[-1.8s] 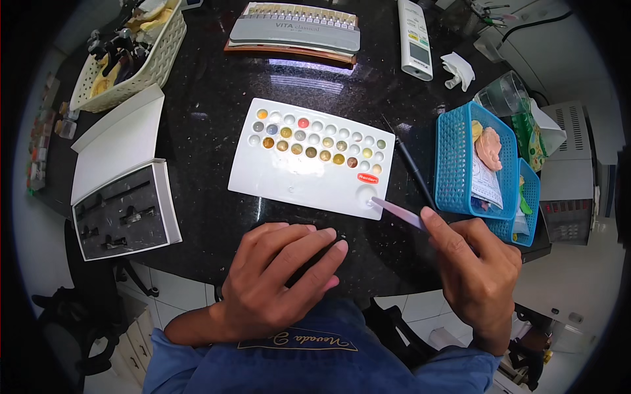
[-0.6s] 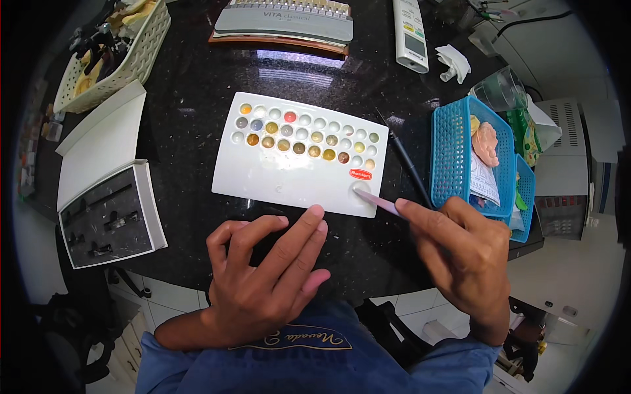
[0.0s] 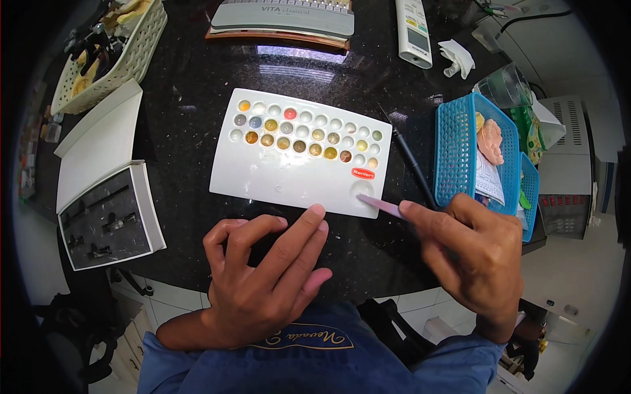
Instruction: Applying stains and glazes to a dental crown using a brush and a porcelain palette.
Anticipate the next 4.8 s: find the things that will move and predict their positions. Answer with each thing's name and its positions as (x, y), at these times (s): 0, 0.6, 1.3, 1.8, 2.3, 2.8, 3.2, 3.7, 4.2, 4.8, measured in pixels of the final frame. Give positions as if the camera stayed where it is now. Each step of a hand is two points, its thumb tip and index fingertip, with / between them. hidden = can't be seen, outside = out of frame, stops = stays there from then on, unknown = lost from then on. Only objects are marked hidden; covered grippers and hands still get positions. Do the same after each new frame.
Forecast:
pale lilac mixing spatula: (397, 211) (396, 210) (413, 224) (407, 229) (422, 219) (410, 209) (411, 219) stops
yellow dental arch model: (479, 122) (479, 122) (479, 122) (479, 122) (479, 122) (479, 122) (467, 129) (484, 138) (534, 201) (534, 196)
left hand: (323, 274)/(313, 230) (317, 274)/(312, 236) (324, 273)/(311, 232) (321, 273)/(311, 232) (314, 272)/(314, 235) (301, 316)/(311, 302) (267, 288)/(284, 276) (262, 263)/(319, 222) (545, 184)/(538, 169) (541, 179)/(532, 160)
right hand: (434, 239)/(422, 206) (435, 237)/(422, 205) (435, 246)/(428, 222) (435, 251)/(423, 222) (439, 241)/(443, 227) (446, 239)/(451, 232) (468, 147)/(479, 136) (496, 170)/(501, 158) (537, 224)/(539, 199) (547, 217)/(546, 190)

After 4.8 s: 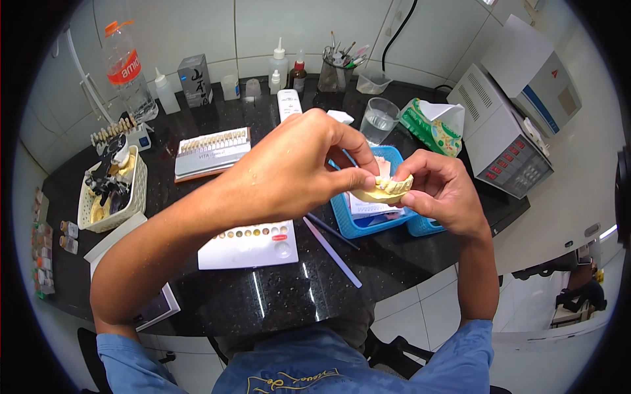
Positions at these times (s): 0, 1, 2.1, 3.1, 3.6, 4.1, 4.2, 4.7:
yellow dental arch model: (383, 192) (377, 193) (379, 201) (358, 201) stops
small ivory dental crown: (378, 181) hidden hidden hidden hidden hidden (148, 267) (146, 235)
left hand: (366, 181)/(362, 173) (361, 199)/(363, 184) (365, 201)/(364, 194) (147, 219)/(157, 229) (133, 269)/(128, 267) (151, 272)/(144, 272) (151, 270)/(146, 270) (142, 238)/(137, 235)
right hand: (407, 197)/(399, 180) (389, 205)/(388, 186) (388, 210)/(385, 193) (348, 45)/(345, 44) (337, 45)/(333, 46) (332, 41)/(329, 40) (331, 45)/(328, 41) (351, 48)/(355, 46)

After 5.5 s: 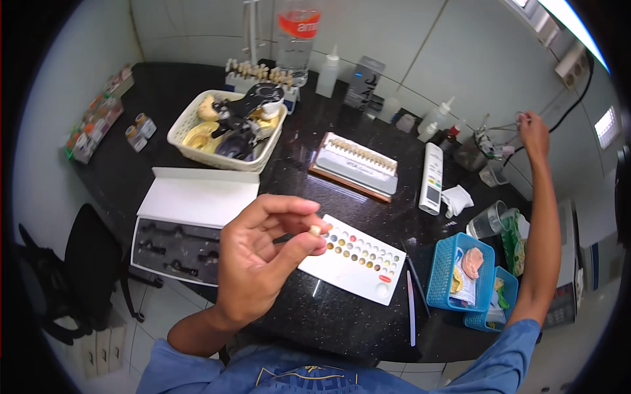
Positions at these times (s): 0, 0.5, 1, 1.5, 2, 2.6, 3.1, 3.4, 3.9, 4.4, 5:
small ivory dental crown: (315, 230) (315, 260) (309, 274) (312, 274) (333, 285) (336, 288) (337, 284) (328, 277) (304, 279) (286, 309) (295, 341)
curved metal forceps: (503, 127) (498, 243) outside (397, 358) (352, 335) (348, 330) (344, 327) (342, 323) (321, 325) (304, 349) (310, 374)
left hand: (314, 237)/(312, 215) (315, 267)/(310, 249) (315, 288)/(301, 257) (313, 284)/(312, 262) (328, 289)/(325, 274) (334, 295)/(326, 285) (346, 306)/(342, 269) (346, 310)/(349, 295) (314, 309)/(326, 311) (301, 337)/(311, 335) (306, 365)/(316, 364)
right hand: (521, 113)/(523, 115) (553, 220)/(534, 224) outside/(373, 385) outside/(381, 362) (334, 379)/(341, 326) (329, 364)/(344, 317) (329, 360)/(340, 315) (336, 362)/(338, 329) outside outside (427, 315)/(422, 310)

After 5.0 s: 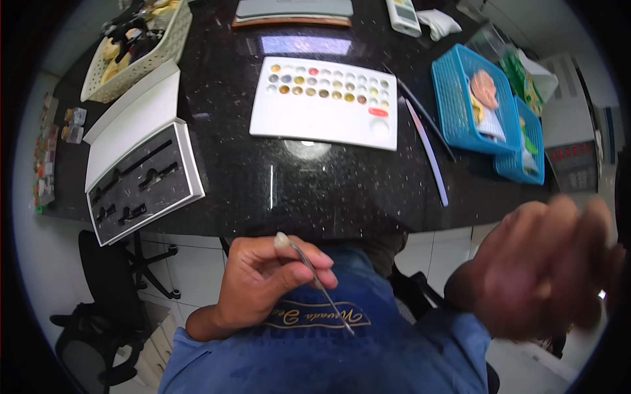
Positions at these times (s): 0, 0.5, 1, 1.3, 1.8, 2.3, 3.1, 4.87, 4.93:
dark fine-tipped brush: (423, 113) (395, 71) (419, 151) (487, 133) (453, 131) (453, 131) (392, 233) (462, 159) (472, 152)
small ivory dental crown: (282, 240) (284, 248) (279, 241) (289, 239) (296, 245) (297, 237) (315, 218) (323, 234) (331, 239)
curved metal forceps: (319, 284) (321, 279) (318, 274) (327, 269) (331, 271) (329, 270) (331, 258) (296, 269) (307, 261)
left hand: (309, 272)/(323, 265) (311, 270)/(324, 259) (306, 263)/(317, 251) (314, 259)/(322, 248) (319, 266)/(329, 251) (316, 255)/(324, 249) (319, 245)/(337, 242) (306, 254)/(327, 255) (314, 266)/(330, 250)
right hand: (470, 130)/(458, 122) (414, 105)/(416, 99) (412, 151)/(401, 112) (449, 122)/(446, 113) (417, 126)/(420, 128) (425, 129)/(427, 128) (373, 235)/(386, 220) (449, 174)/(451, 158) (457, 146)/(455, 131)

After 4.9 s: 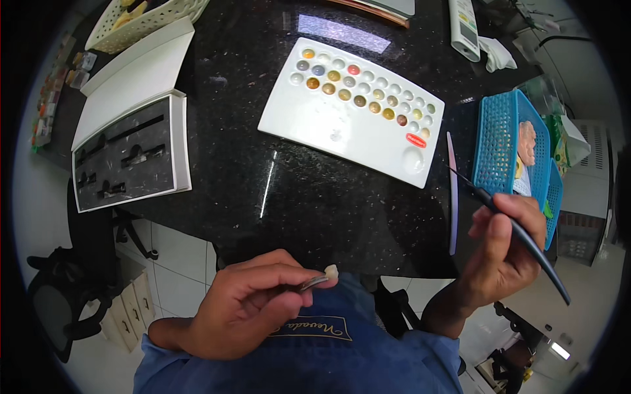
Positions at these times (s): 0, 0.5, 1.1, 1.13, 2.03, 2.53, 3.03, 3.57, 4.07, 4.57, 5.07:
dark fine-tipped brush: (513, 226) (492, 207) (420, 302) (416, 301) (400, 302) (402, 301) (399, 300) (399, 299) (496, 266) (491, 209) (437, 287)
small ivory dental crown: (331, 271) (328, 268) (325, 253) (325, 253) (325, 256) (321, 260) (321, 259) (320, 260) (321, 269) (334, 269) (334, 239)
curved metal forceps: (299, 289) (298, 277) (297, 253) (297, 253) (298, 257) (267, 266) (267, 265) (267, 266) (292, 268) (315, 307) (321, 302)
left hand: (305, 298)/(326, 282) (285, 281)/(308, 248) (269, 268)/(281, 238) (268, 267)/(280, 237) (270, 263)/(279, 240) (273, 267)/(277, 247) (276, 263)/(277, 246) (272, 266)/(276, 246) (266, 271)/(276, 254) (320, 303)/(321, 287) (324, 295)/(328, 272)
right hand: (501, 213)/(502, 194) (460, 191)/(467, 183) (401, 306)/(418, 293) (398, 303)/(416, 291) (378, 296)/(396, 289) (373, 297)/(382, 288) (367, 293)/(375, 286) (371, 292)/(378, 287) (477, 259)/(486, 241) (463, 195)/(471, 184) (416, 285)/(434, 270)

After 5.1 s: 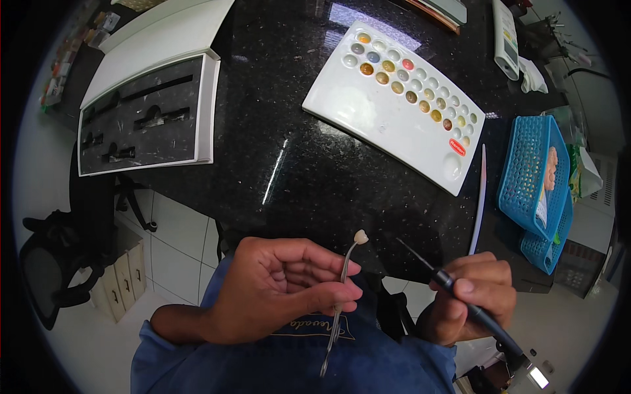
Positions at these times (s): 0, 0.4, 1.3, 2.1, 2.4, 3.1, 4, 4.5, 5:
dark fine-tipped brush: (462, 297) (436, 300) (434, 303) (514, 222) (526, 250) (447, 300) (444, 296) (448, 296) (436, 297)
small ivory dental crown: (361, 236) (363, 235) (363, 233) (360, 246) (370, 242) (368, 230) (369, 229) (369, 226) (368, 224)
curved metal forceps: (339, 302) (340, 304) (327, 311) (348, 305) (353, 306) (340, 310) (338, 309) stops
left hand: (344, 295)/(349, 271) (344, 293)/(351, 270) (342, 284)/(346, 274) (347, 299)/(351, 277) (352, 295)/(355, 274) (348, 283)/(355, 272) (348, 276)/(355, 272) stops
right hand: (441, 294)/(463, 281) (406, 288)/(426, 279) (401, 293)/(423, 286) (496, 205)/(502, 198) (522, 239)/(528, 225) (424, 299)/(449, 286) (413, 287)/(435, 277) (418, 292)/(443, 280) (405, 289)/(433, 281)

